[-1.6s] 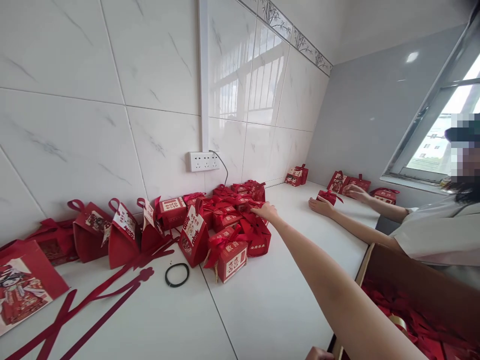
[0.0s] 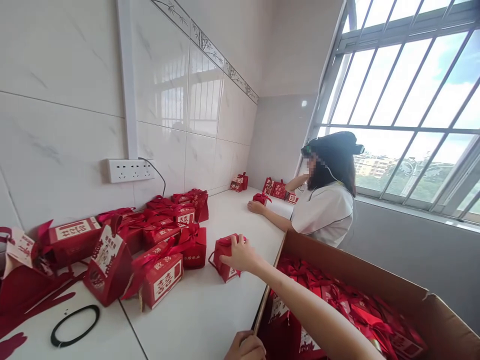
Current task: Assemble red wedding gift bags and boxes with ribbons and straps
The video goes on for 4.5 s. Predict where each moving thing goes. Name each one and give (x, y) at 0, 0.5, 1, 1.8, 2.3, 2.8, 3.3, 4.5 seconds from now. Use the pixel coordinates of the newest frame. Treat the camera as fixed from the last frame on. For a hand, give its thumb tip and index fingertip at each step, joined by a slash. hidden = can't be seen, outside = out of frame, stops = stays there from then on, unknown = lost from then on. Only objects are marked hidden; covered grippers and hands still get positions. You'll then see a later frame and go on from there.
red gift box with ribbon bow: (227, 257) (213, 271) (210, 289) outside outside outside outside outside
right hand: (222, 258)/(229, 243) (202, 273)/(215, 252) (205, 285)/(213, 263) outside/(67, 329) (74, 350)/(79, 335) outside/(82, 344) outside outside/(104, 349)

